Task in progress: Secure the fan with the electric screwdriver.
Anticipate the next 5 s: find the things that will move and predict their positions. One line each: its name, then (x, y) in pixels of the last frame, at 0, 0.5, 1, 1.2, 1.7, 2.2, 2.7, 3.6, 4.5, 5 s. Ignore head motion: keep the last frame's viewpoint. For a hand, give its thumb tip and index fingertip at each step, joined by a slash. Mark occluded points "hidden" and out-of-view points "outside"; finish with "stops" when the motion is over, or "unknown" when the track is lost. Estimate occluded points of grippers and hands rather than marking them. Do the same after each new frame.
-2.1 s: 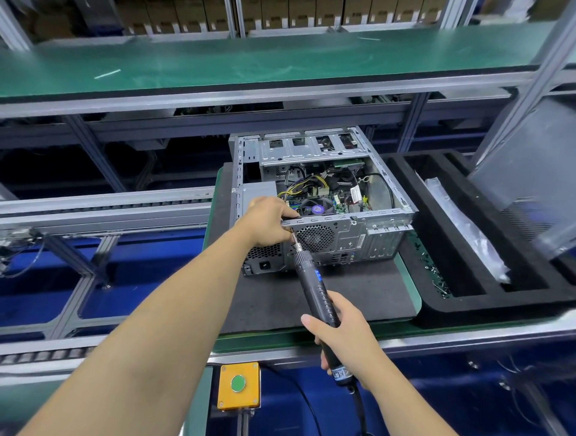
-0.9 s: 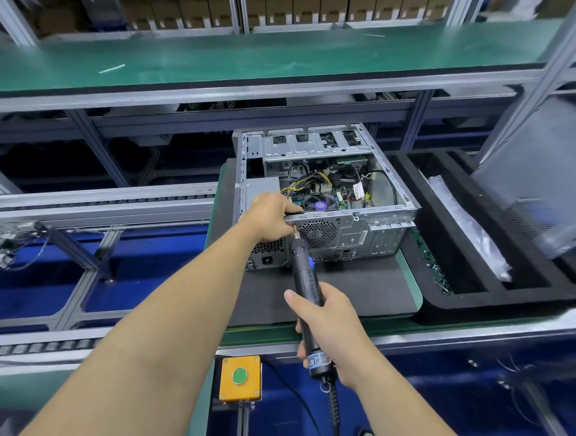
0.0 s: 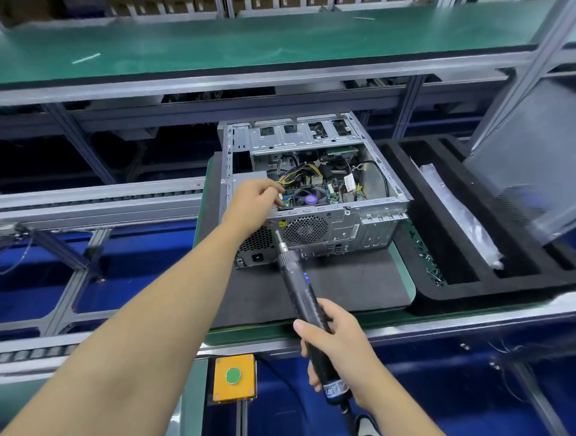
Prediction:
black electric screwdriver: (311, 319) (442, 266) (482, 248) (489, 245) (488, 251) (487, 249) (487, 251) (486, 250) (480, 252) (419, 263)
left hand: (270, 196)/(286, 199) (428, 255)/(419, 261) (405, 238)/(414, 242) (410, 240)/(417, 242) (416, 254)/(427, 252) (424, 257)/(427, 256) (432, 249)/(430, 250) (433, 270)/(436, 272) (441, 256)/(441, 255) (364, 268)/(364, 269)
right hand: (294, 323)/(299, 316) (432, 261)/(431, 261) (475, 240)/(470, 241) (481, 241)/(481, 241) (480, 248)/(479, 247) (480, 246)/(479, 246) (480, 247)/(480, 249) (479, 246)/(476, 246) (475, 246)/(470, 249) (413, 256)/(410, 263)

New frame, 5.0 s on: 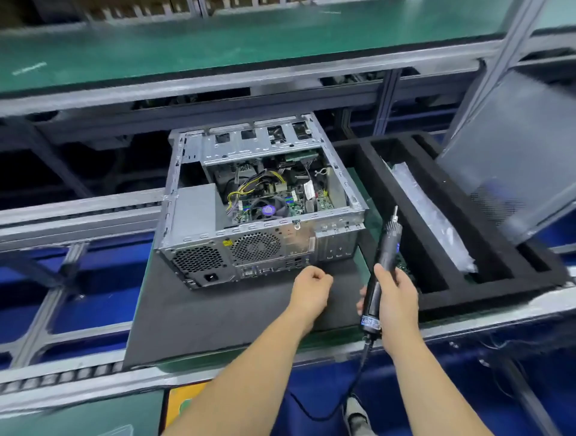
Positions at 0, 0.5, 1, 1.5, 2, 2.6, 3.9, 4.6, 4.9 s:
black electric screwdriver: (381, 276) (357, 315) (300, 337) (304, 338) (305, 343) (313, 344) (309, 333) (304, 333) (302, 331)
left hand: (327, 282)/(326, 284) (293, 284)/(302, 278) (263, 269)/(262, 281) (253, 278)/(260, 272) (264, 276)/(266, 274) (271, 275)/(276, 274) (264, 207)/(264, 222) (271, 248)/(249, 233) (271, 248)/(248, 234)
right hand: (374, 268)/(372, 275) (348, 307)/(346, 316) (291, 336)/(292, 334) (294, 342)/(300, 325) (297, 345)/(295, 341) (306, 347)/(304, 339) (287, 342)/(297, 326) (282, 342)/(294, 331) (281, 335)/(290, 332)

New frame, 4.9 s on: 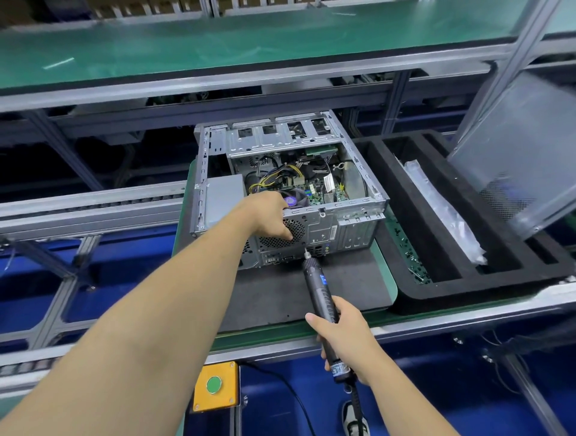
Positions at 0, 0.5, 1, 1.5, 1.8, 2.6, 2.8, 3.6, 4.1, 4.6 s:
black electric screwdriver: (325, 312) (360, 328) (364, 313) (347, 315) (324, 321) (323, 329) (314, 325) (293, 321) stops
left hand: (293, 236)/(272, 222) (316, 255)/(311, 258) (320, 259)/(312, 261) (296, 264)/(296, 261) (272, 271)/(273, 266) (265, 278)/(272, 273) (265, 267)/(271, 261) (268, 258)/(273, 255) (268, 260)/(266, 256) (250, 250)/(248, 254)
right hand: (306, 315)/(314, 313) (343, 340)/(349, 322) (347, 323)/(351, 306) (335, 333)/(334, 308) (315, 343)/(311, 316) (315, 353)/(307, 322) (302, 346)/(300, 317) (275, 337)/(282, 309) (271, 339)/(278, 314) (269, 338)/(279, 309)

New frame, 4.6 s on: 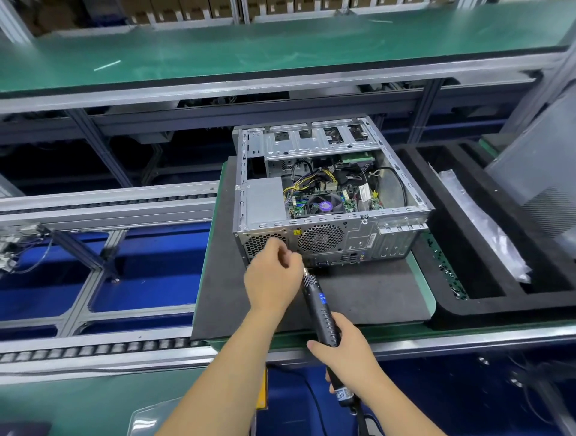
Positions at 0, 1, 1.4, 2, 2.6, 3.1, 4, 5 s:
black electric screwdriver: (326, 331) (318, 332) (317, 328) (369, 328) (435, 293) (482, 277) (504, 284) (500, 284)
left hand: (289, 254)/(287, 257) (314, 237)/(303, 213) (314, 236)/(305, 212) (321, 201)/(293, 222) (316, 190)/(306, 207) (436, 268)/(440, 268) (444, 271)/(449, 269) (463, 259)/(474, 257)
right hand: (305, 343)/(315, 315) (298, 337)/(308, 324) (298, 334)/(308, 323) (349, 333)/(358, 323) (427, 282)/(436, 289) (470, 270)/(471, 272) (495, 278)/(494, 284) (490, 277)/(491, 283)

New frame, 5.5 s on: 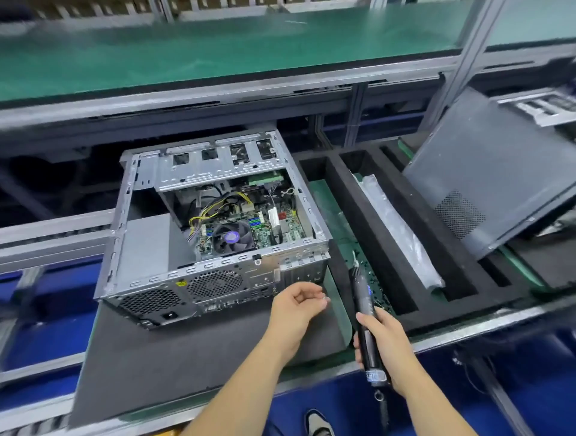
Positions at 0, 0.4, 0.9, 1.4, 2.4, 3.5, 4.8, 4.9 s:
black electric screwdriver: (366, 319) (338, 366) (217, 415) (213, 421) (188, 400) (164, 404) (171, 401) (171, 400)
left hand: (323, 307)/(322, 294) (238, 331)/(232, 320) (172, 326)/(170, 324) (165, 329)/(166, 315) (176, 289)/(186, 286) (168, 306)/(174, 301) (134, 225)/(138, 214) (166, 221)/(161, 206)
right hand: (356, 321)/(359, 325) (327, 370)/(328, 370) (205, 427)/(211, 420) (197, 430)/(203, 419) (169, 395)/(171, 383) (128, 411)/(142, 398) (130, 423)/(158, 395) (131, 422)/(157, 394)

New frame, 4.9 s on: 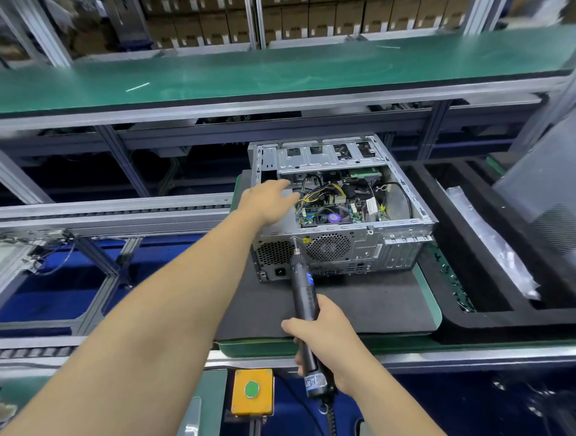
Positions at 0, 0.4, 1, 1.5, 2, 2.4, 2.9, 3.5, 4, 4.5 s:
left hand: (295, 193)/(286, 184) (303, 205)/(289, 196) (301, 203)/(290, 195) (300, 200)/(291, 196) (297, 198)/(299, 194) (289, 242)/(299, 227) stops
right hand: (282, 326)/(295, 314) (283, 328)/(295, 315) (285, 319)/(296, 313) (285, 314)/(295, 314) (294, 312)/(299, 313) stops

